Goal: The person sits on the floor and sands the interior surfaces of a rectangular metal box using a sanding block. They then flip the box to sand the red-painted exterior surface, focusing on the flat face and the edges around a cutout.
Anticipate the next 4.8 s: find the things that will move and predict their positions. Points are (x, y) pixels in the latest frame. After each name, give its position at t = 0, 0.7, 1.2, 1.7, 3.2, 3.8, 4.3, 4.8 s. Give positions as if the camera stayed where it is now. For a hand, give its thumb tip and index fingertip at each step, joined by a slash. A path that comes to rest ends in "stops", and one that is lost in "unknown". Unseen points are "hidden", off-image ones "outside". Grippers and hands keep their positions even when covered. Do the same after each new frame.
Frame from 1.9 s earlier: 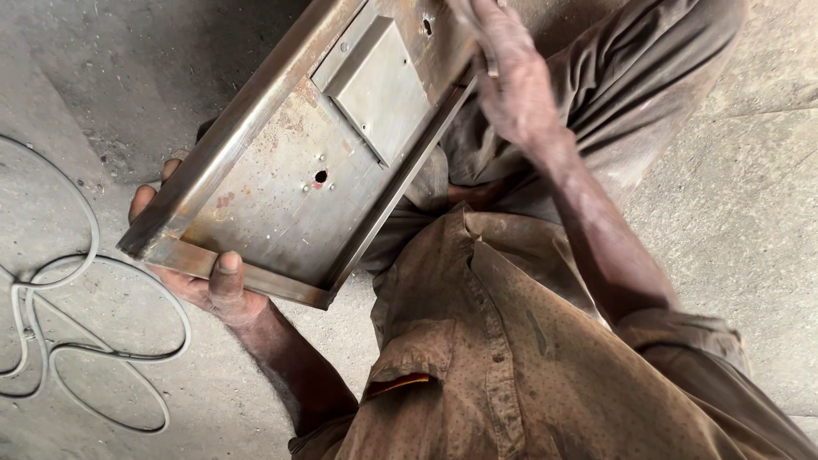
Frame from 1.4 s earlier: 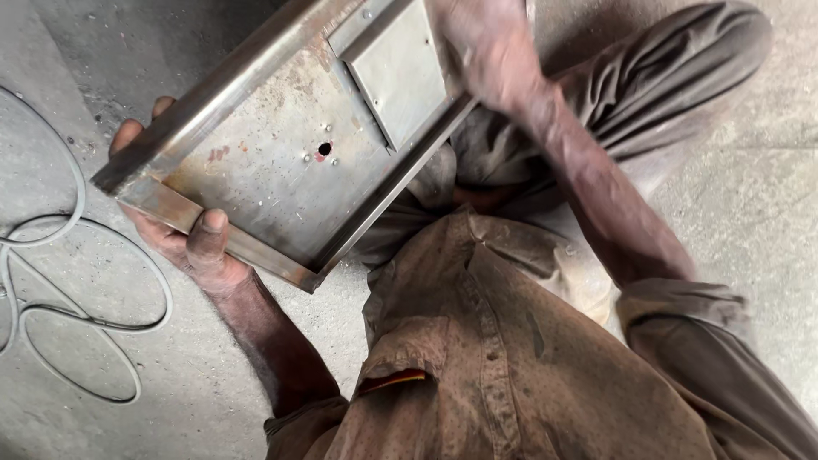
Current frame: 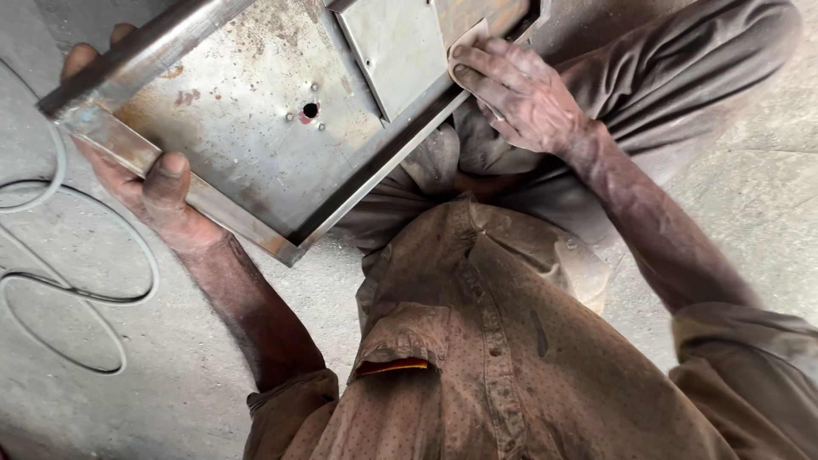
metal box panel with red-painted face: (307, 89) (311, 78) (316, 88) (320, 87) (329, 80) (338, 79) (336, 73) (339, 60)
sandpaper piece: (468, 46) (488, 56) (492, 48) (496, 39) (505, 16) outside (415, 37) (364, 40)
left hand: (192, 162)/(83, 72) (207, 164)/(98, 77) (226, 172)/(106, 96) (208, 156)/(101, 87) (201, 142)/(92, 50) (224, 154)/(110, 58) (214, 139)/(109, 58) (195, 111)/(89, 24)
right hand: (470, 96)/(448, 59) (496, 84)/(483, 60) (510, 96)/(474, 71) (500, 96)/(470, 75) (509, 54)/outside (496, 42)/outside (409, 79)/outside (385, 120)/(374, 26)

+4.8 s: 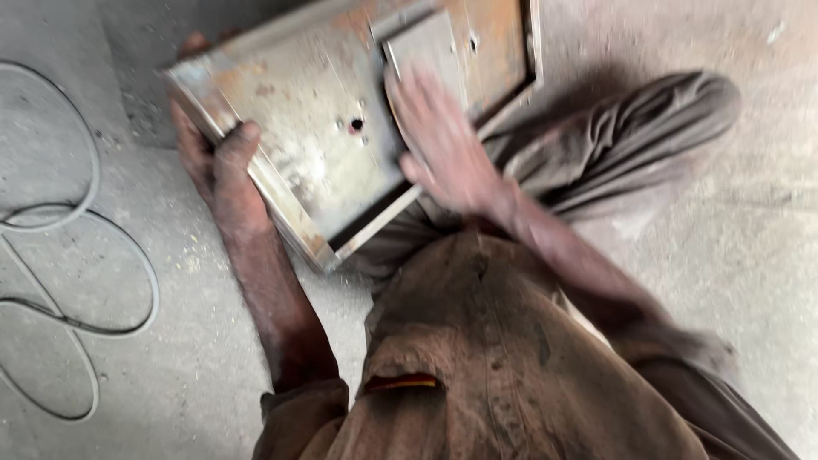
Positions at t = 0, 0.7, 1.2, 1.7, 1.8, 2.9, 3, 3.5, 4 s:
metal box panel with red-painted face: (373, 109) (365, 118) (365, 115) (373, 107) (378, 111) (376, 118) (380, 114) (391, 105) (390, 110)
sandpaper piece: (394, 96) (461, 126) (449, 133) (529, 90) (474, 72) (427, 98) hidden hidden hidden
left hand: (255, 136)/(182, 68) (242, 124)/(166, 75) (243, 123)/(167, 72) (272, 127)/(190, 65) (287, 149)/(212, 64) (289, 139)/(218, 65) (293, 135)/(214, 57) (290, 122)/(230, 55) (265, 115)/(244, 60)
right hand: (406, 158)/(403, 86) (485, 168)/(473, 130) (453, 167)/(432, 149) (532, 99)/(511, 56) (490, 97)/(468, 46) (469, 69)/(443, 38) (462, 67)/(448, 51) (368, 132)/(339, 102) (336, 90)/(330, 47)

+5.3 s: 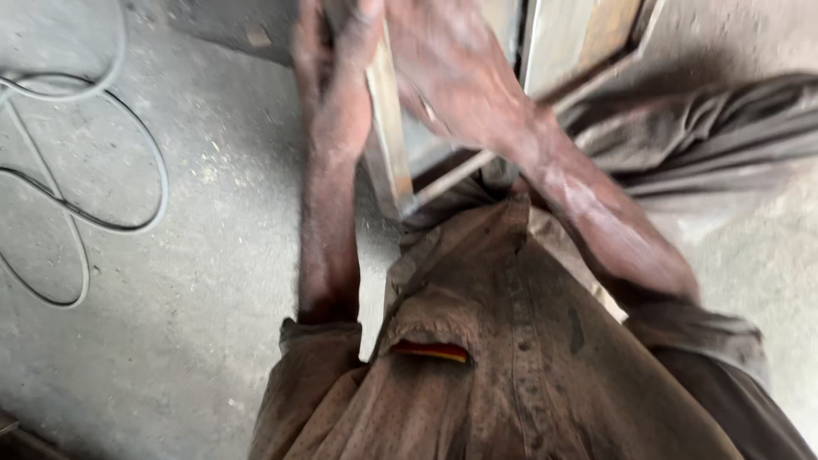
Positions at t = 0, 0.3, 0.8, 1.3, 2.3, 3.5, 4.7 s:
metal box panel with red-painted face: (492, 51) (488, 53) (482, 45) (481, 56) (483, 61) (481, 53) (495, 70)
sandpaper piece: hidden hidden (468, 109) (427, 132) (489, 31) (481, 96) (446, 144)
left hand: (356, 23)/outside (359, 23)/(377, 15) (339, 12)/(361, 31) (332, 13)/(352, 19) outside (379, 5)/outside (396, 11)/(385, 5)
right hand: (411, 89)/(403, 70) (428, 153)/(396, 126) (476, 171)/(441, 131) (516, 140)/(471, 126) (486, 71)/(491, 8) (505, 136)/(494, 108) (482, 183)/(454, 159)

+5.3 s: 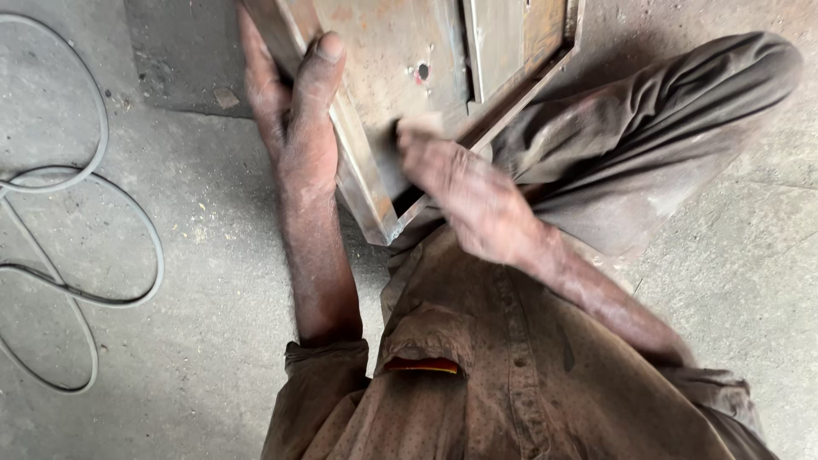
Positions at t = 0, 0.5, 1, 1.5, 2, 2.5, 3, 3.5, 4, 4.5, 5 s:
metal box panel with red-painted face: (428, 77) (426, 82) (415, 85) (418, 86) (416, 83) (435, 75) (439, 84) (424, 92) (422, 89) (412, 92) (403, 92)
sandpaper piece: (419, 128) (513, 13) hidden hidden hidden hidden hidden (398, 82) (386, 63) (380, 71) (454, 37)
left hand: (330, 59)/outside (340, 97)/(264, 26) (340, 85)/(270, 8) (339, 74)/(271, 6) (332, 66)/(285, 14) (304, 68)/(288, 14) (308, 85)/(287, 19) (299, 98)/(263, 26) (299, 133)/(264, 53) (286, 130)/(245, 46) (272, 124)/(240, 45)
right hand: (454, 165)/(428, 140) (509, 31)/outside (492, 3)/outside (473, 36)/(471, 17) (413, 91)/(371, 44) (366, 127)/(331, 61) (371, 125)/(324, 61) (371, 81)/(384, 9) (380, 99)/(405, 28) (375, 106)/(389, 31) (463, 115)/(431, 73)

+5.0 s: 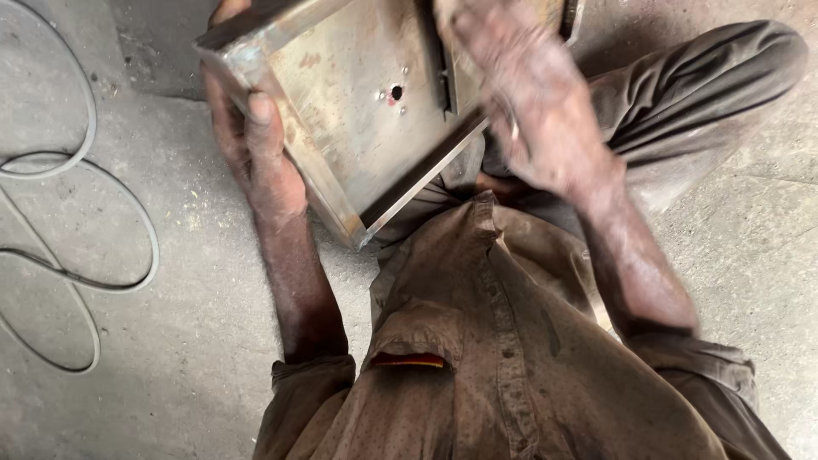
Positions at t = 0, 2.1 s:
sandpaper piece: (450, 26) outside
left hand: (262, 118)/(228, 33) (284, 138)/(250, 71)
right hand: (459, 106)/(426, 64) (435, 46)/outside

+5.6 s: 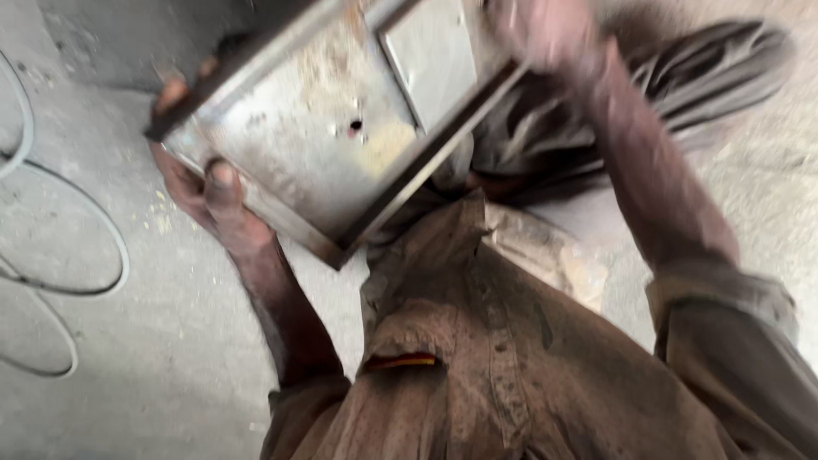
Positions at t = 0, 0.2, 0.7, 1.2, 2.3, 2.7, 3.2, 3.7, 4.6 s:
metal box panel with red-painted face: (358, 102) (362, 90) (360, 95) (349, 96) (391, 71) outside outside outside (423, 139)
sandpaper piece: hidden hidden (482, 54) (517, 63) (591, 77) outside hidden hidden hidden
left hand: (229, 163)/(177, 89) (221, 156)/(168, 81) (213, 145)/(152, 68) (209, 146)/(163, 72) (381, 155)/(367, 88) (161, 0)/outside outside outside (380, 299)/(337, 244)

